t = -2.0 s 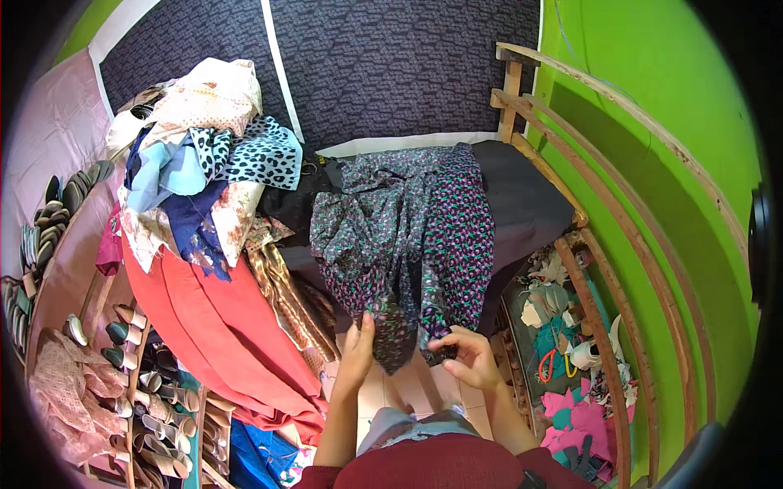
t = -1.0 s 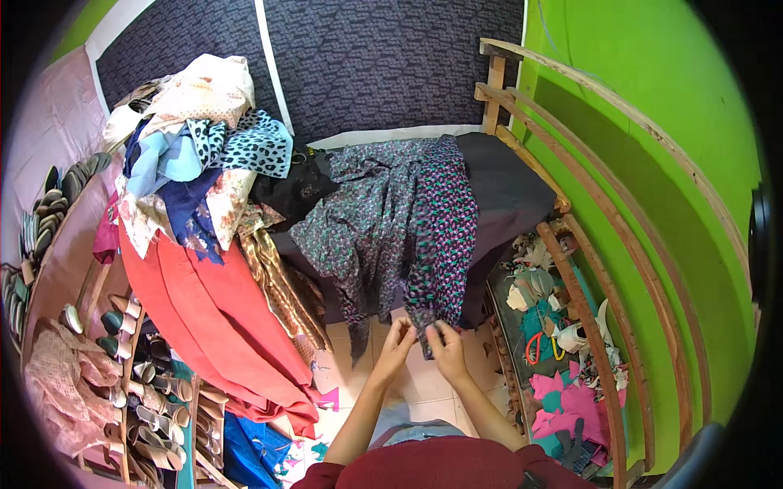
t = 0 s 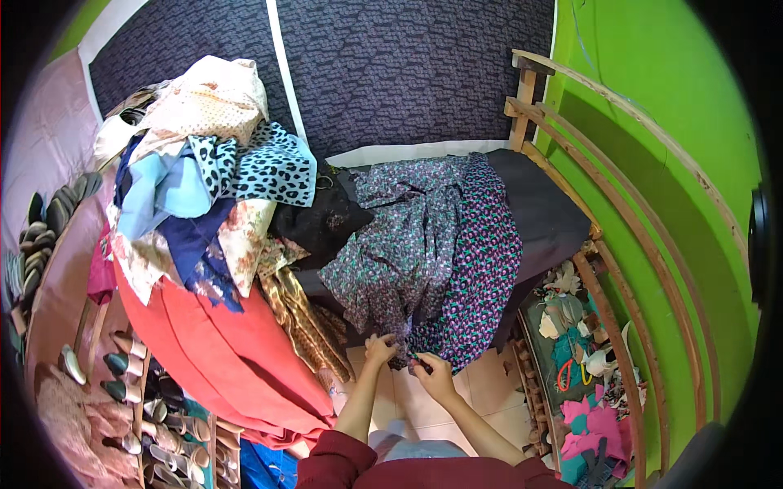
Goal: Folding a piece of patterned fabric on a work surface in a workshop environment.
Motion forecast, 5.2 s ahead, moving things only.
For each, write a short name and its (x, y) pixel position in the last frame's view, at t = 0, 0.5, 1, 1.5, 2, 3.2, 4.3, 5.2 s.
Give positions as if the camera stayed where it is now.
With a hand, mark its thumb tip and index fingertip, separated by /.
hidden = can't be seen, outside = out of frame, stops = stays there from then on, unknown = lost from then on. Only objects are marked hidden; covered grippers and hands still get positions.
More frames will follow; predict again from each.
dark purple and green floral fabric: (428, 251) (422, 242) (414, 252) (414, 255) (408, 265) (413, 254) (424, 250) (484, 333)
left hand: (397, 345)/(391, 335) (393, 344)/(394, 339) (400, 376)/(387, 325) (394, 374)/(377, 347) (358, 310)/(368, 314) (361, 333)/(354, 316) (423, 350)/(435, 329) (519, 465)/(526, 464)
right hand: (415, 364)/(414, 354) (408, 355)/(408, 347) (401, 342)/(405, 336) (421, 321)/(425, 321) (459, 292)/(461, 290) (442, 312)/(443, 306) (433, 364)/(430, 344) (531, 406)/(540, 391)

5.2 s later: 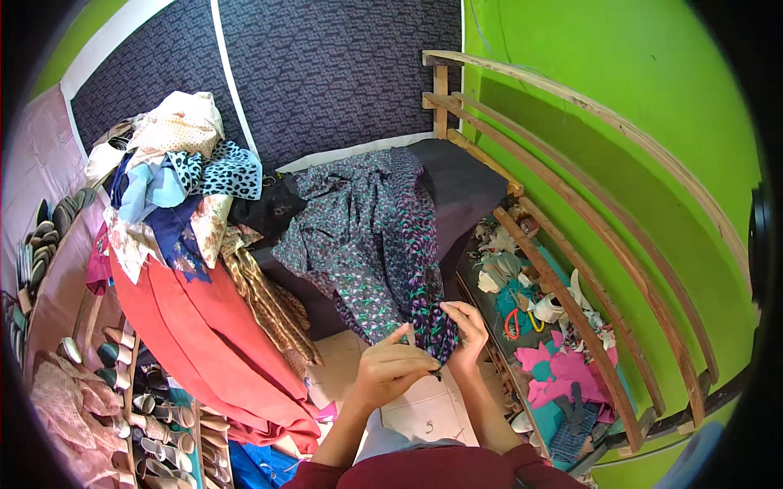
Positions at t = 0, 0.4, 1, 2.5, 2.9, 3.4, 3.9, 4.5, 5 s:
dark purple and green floral fabric: (369, 247) (403, 280) (391, 288) (355, 266) (351, 276) (331, 260) (338, 267) (353, 224) (357, 209)
left hand: (428, 367)/(433, 363) (517, 435)/(524, 433) (245, 364)/(239, 363) (217, 325)/(219, 324) (202, 348)/(206, 348) (176, 319)/(180, 320) (233, 305)/(234, 309) (302, 244)/(303, 242) (334, 243)/(332, 244)
right hand: (447, 326)/(444, 305) (496, 348)/(495, 328) (516, 324)/(519, 301) (528, 340)/(514, 337) (538, 329)/(533, 319) (555, 309)/(554, 301) (499, 299)/(488, 290) (432, 243)/(421, 231) (397, 241)/(393, 235)

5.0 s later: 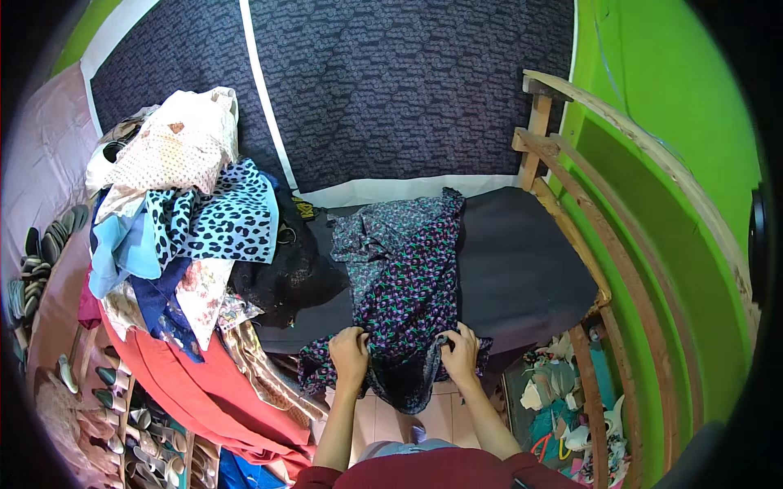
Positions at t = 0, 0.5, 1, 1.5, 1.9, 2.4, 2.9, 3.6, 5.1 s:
dark purple and green floral fabric: (404, 291) (411, 289) (434, 329) (428, 451) outside outside outside outside outside
left hand: (364, 334)/(361, 334) (371, 310)/(370, 314) (383, 373)/(380, 367) (395, 488)/(403, 472) outside outside outside outside (192, 429)/(196, 424)
right hand: (445, 344)/(443, 334) (469, 320)/(462, 309) (510, 409)/(495, 401) outside outside outside outside outside outside/(604, 488)

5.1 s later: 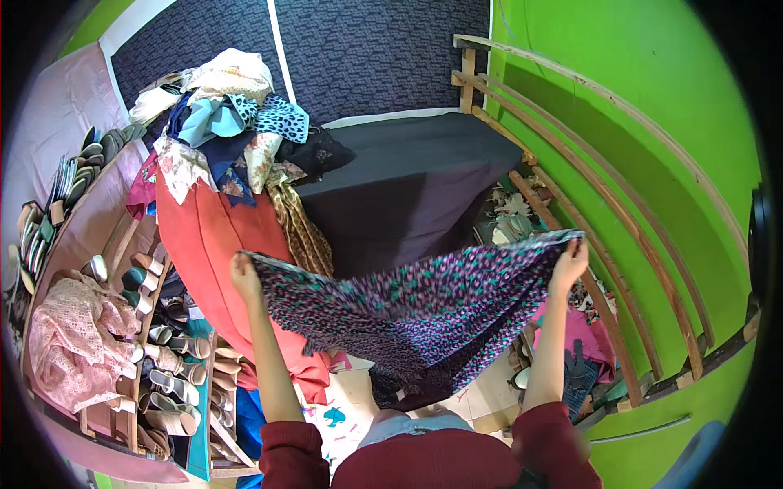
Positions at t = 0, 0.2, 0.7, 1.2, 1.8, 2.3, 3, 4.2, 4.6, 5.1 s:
dark purple and green floral fabric: (414, 312) (407, 310) (405, 314) (403, 307) (399, 285) (424, 178) (402, 144) (393, 166) (397, 140) (404, 151)
left hand: (241, 254)/(243, 252) (238, 253)/(241, 253) (238, 282)/(242, 282) (281, 286)/(257, 276) (294, 258)/(299, 256) (334, 139)/(301, 131) (333, 108)/(319, 110) (333, 140)/(324, 129) (356, 160)/(347, 157) (329, 203)/(318, 200)
right hand: (569, 237)/(571, 235) (547, 234)/(546, 233) (557, 246)/(554, 243) (549, 241)/(546, 237) (494, 225)/(498, 219) (474, 146)/(500, 118) (441, 116)/(458, 92) (445, 128)/(450, 124) (470, 146)/(477, 145) (483, 157)/(486, 158)

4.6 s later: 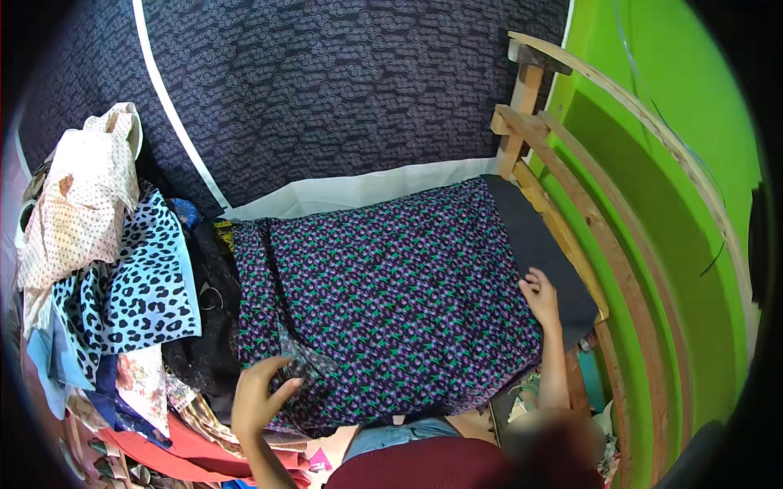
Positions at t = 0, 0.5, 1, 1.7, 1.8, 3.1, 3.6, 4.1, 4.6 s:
dark purple and green floral fabric: (385, 308) (400, 317) (396, 321) (405, 324) (401, 328) (400, 335) (391, 342) (392, 352) (391, 343)
left hand: (301, 384)/(286, 361) (276, 401)/(258, 395) (285, 408)/(248, 411) (269, 420)/(257, 415) (262, 418)/(254, 411) (259, 412)/(257, 411) (221, 414)/(230, 415) (240, 381)/(217, 376) (287, 373)/(285, 356)
right hand: (520, 282)/(531, 269) (538, 312)/(541, 311) (492, 375)/(521, 357) (538, 372)/(539, 368) (528, 371)/(528, 363) (548, 352)/(549, 359) (550, 344)/(553, 359) stops

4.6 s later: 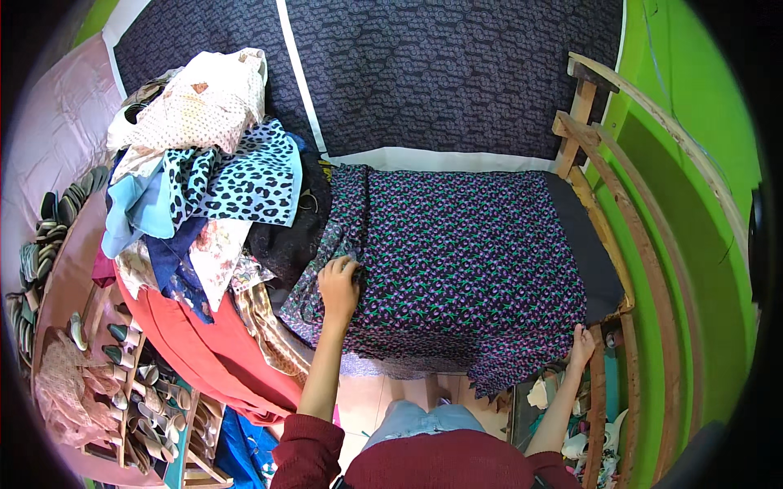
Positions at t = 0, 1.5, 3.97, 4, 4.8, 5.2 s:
dark purple and green floral fabric: (447, 271) (431, 275) (436, 291) (432, 287) (440, 255) (441, 252)
left hand: (351, 281)/(355, 263) (317, 348)/(308, 347) (296, 191)/(300, 187) (301, 192)/(303, 186) (335, 239)/(320, 244) (331, 175)/(336, 181)
right hand: (581, 321)/(581, 342) (524, 369)/(535, 379) (603, 253)/(607, 245) (594, 249)/(598, 241) (554, 259)/(560, 264) (572, 214)/(566, 216)

